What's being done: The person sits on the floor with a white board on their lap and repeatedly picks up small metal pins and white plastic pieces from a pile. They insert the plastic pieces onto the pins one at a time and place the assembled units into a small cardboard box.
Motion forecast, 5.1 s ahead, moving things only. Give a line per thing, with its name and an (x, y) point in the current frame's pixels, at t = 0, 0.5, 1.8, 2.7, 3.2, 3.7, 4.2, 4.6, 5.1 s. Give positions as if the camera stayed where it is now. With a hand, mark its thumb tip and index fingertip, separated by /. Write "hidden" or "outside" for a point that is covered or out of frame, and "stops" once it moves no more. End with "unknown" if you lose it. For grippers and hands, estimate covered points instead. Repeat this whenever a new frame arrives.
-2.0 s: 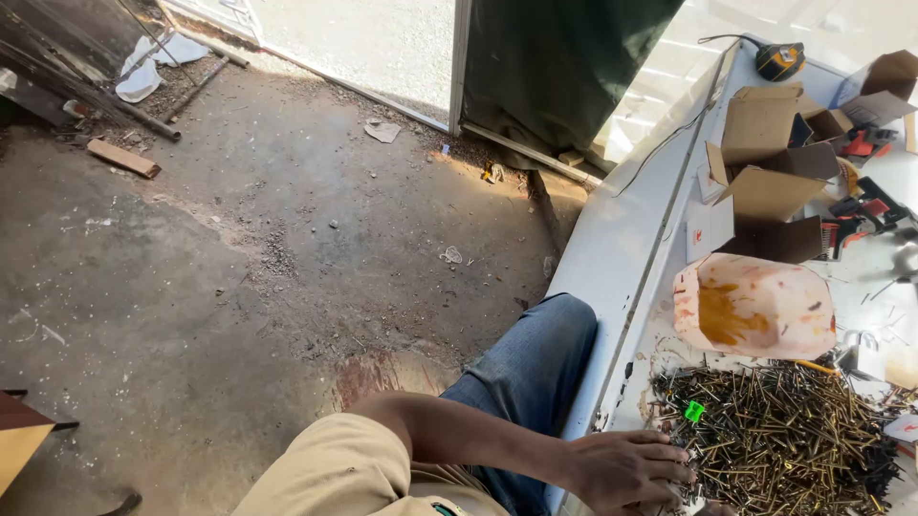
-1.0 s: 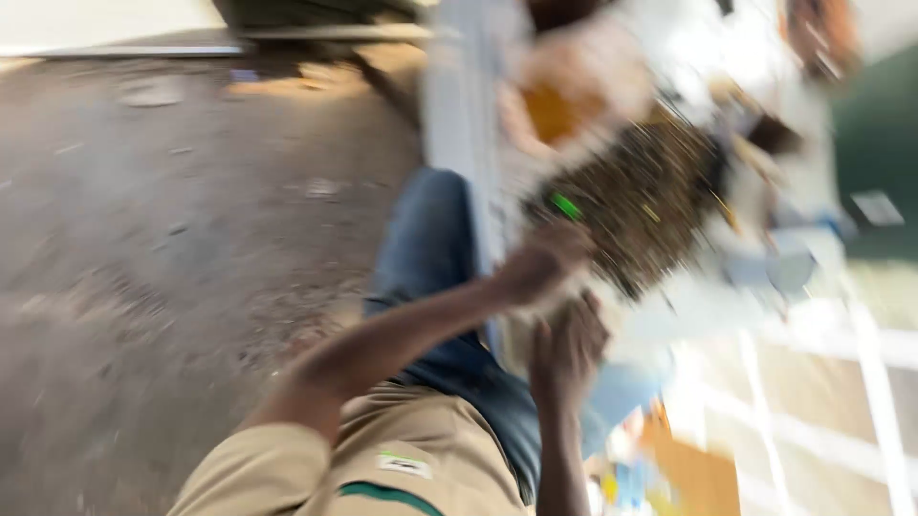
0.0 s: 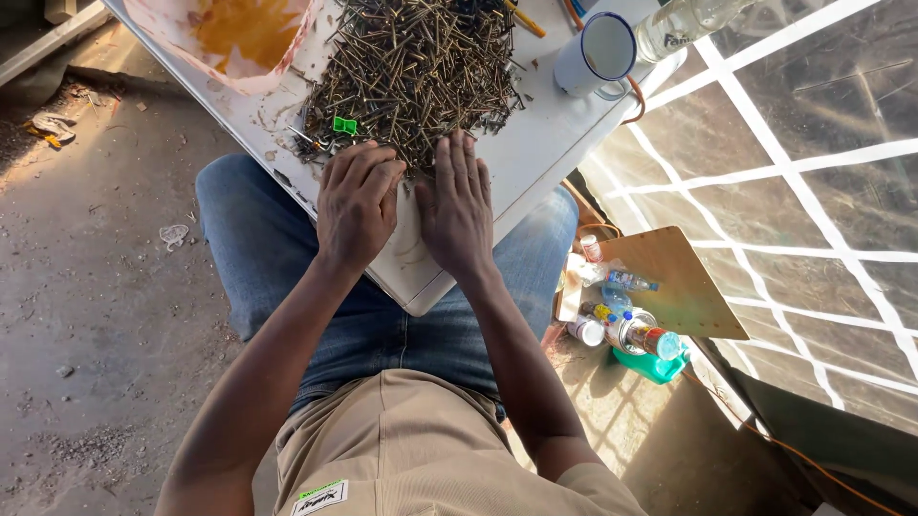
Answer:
left hand: (398, 169)/(401, 166) (396, 168)/(401, 163) (395, 194)/(389, 195) (383, 162)/(385, 162) (360, 162)/(360, 166) (356, 158)/(351, 167) stops
right hand: (416, 184)/(445, 141) (470, 143)/(494, 109) (453, 187)/(450, 177) (470, 192)/(476, 183) (456, 170)/(460, 164) (437, 181)/(441, 173) (427, 194)/(430, 185) (414, 195)/(422, 192) (418, 200)/(423, 195)

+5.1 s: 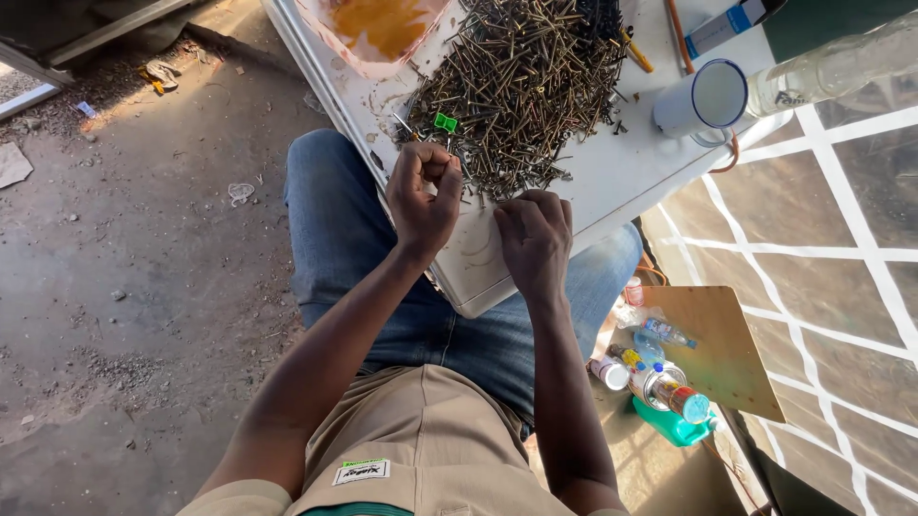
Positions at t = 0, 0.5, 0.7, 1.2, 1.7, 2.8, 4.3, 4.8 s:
small open cardboard box: hidden hidden hidden outside outside (548, 100) (653, 174) (653, 174)
left hand: (451, 155)/(446, 163) (452, 157)/(446, 166) (452, 157)/(447, 165) (454, 157)/(449, 167) (456, 159)/(452, 169) (486, 177)/(497, 141) (559, 277)/(564, 252) (501, 226)/(497, 206)
right hand: (500, 208)/(506, 204) (512, 211)/(522, 200) (500, 215)/(505, 209) (617, 113)/(603, 122) outside (590, 154)/(588, 188) (605, 225)/(580, 253) (647, 137)/(646, 148)

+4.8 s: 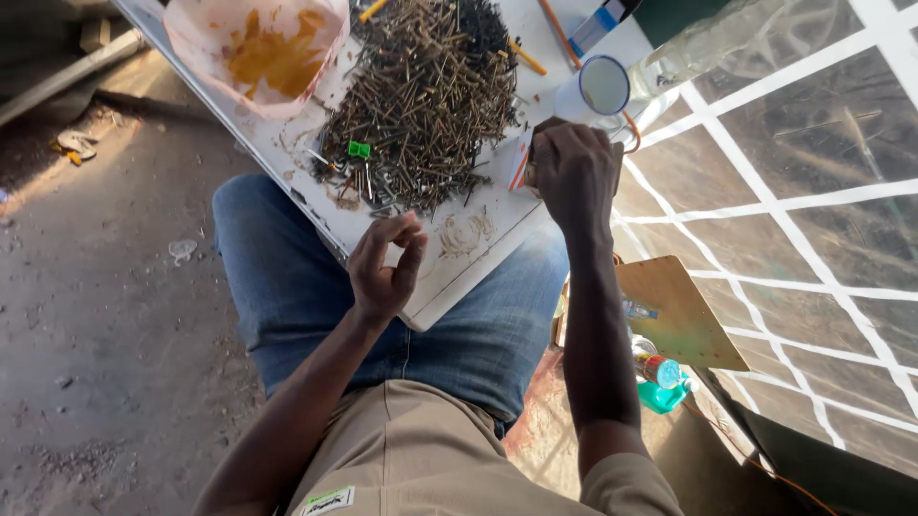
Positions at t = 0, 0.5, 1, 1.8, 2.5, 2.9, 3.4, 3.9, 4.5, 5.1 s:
left hand: (426, 236)/(416, 218) (409, 232)/(401, 228) (393, 227)/(392, 228) (390, 219)/(386, 217) (390, 208)/(390, 214) (379, 201)/(383, 204) (402, 219)/(398, 212) (404, 205)/(403, 210) (354, 202)/(357, 198) (354, 213)/(350, 207)
right hand: (541, 130)/(543, 140) (485, 213)/(488, 211) (428, 224)/(432, 215) (412, 219)/(414, 212) (423, 214)/(422, 210) (408, 222)/(406, 207) (443, 201)/(438, 202) (428, 238)/(432, 227) (434, 216)/(436, 210) (421, 216)/(424, 214)

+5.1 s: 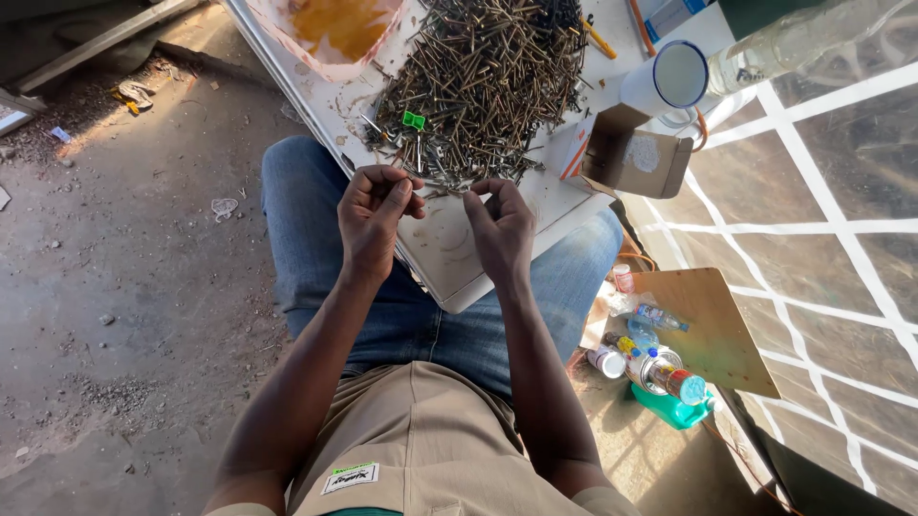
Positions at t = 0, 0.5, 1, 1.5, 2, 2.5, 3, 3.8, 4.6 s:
left hand: (404, 179)/(401, 173) (399, 179)/(400, 171) (399, 177)/(399, 172) (387, 185)/(406, 175) (421, 167)/(428, 149) (426, 168)/(424, 164) (364, 167)/(370, 179) (377, 182)/(383, 194) (381, 153)/(372, 140)
right hand: (472, 190)/(474, 188) (452, 191)/(449, 182) (489, 180)/(485, 180) (444, 189)/(445, 186) (454, 185)/(459, 189) (483, 183)/(486, 187) (446, 186)/(437, 179) (445, 180)/(442, 173) (518, 181)/(512, 194)

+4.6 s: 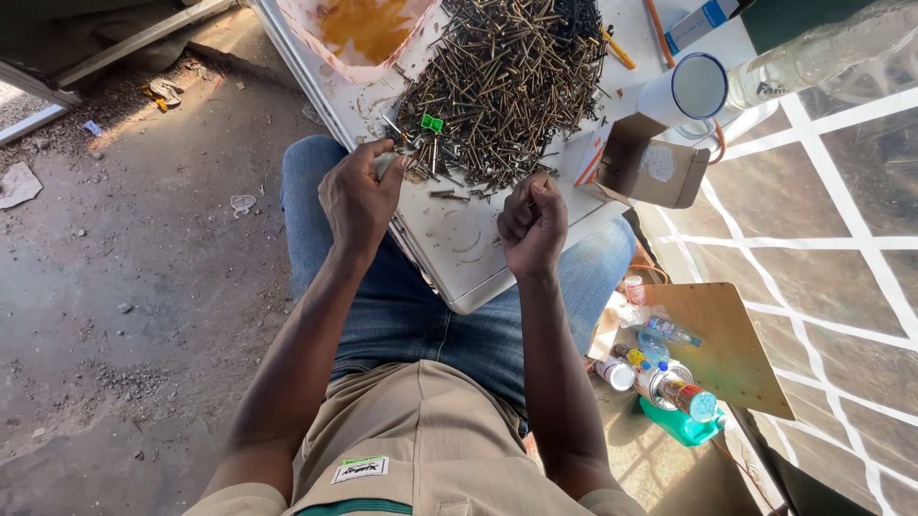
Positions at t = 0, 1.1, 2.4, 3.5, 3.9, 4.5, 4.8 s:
left hand: (400, 157)/(392, 144) (419, 166)/(406, 179) (448, 164)/(444, 211) (447, 162)/(461, 195) stops
right hand: (533, 188)/(527, 201) (510, 190)/(515, 180) (505, 187)/(499, 171) (538, 178)/(532, 177) (485, 182)/(491, 186) (549, 187)/(562, 167) (534, 184)/(536, 176)

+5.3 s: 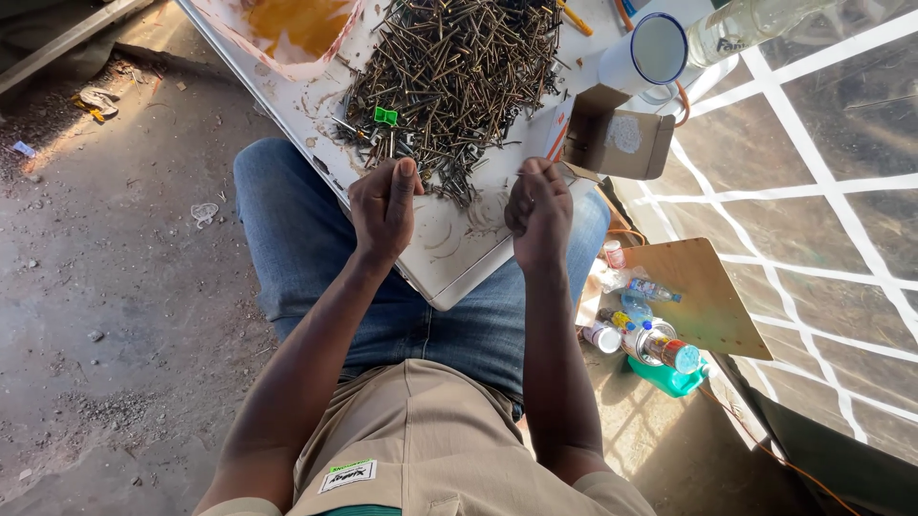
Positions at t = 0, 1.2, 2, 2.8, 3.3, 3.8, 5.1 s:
left hand: (401, 160)/(420, 195) (389, 153)/(414, 191) (524, 152)/(520, 153) (497, 131)/(498, 132) (486, 162)/(480, 157) (444, 140)/(441, 143) (470, 168)/(463, 166)
right hand: (526, 167)/(520, 171) (531, 196)/(522, 194) (543, 198)/(522, 213) (543, 184)/(522, 197) (581, 165)/(545, 201) (588, 172)/(546, 216) (545, 164)/(514, 198)

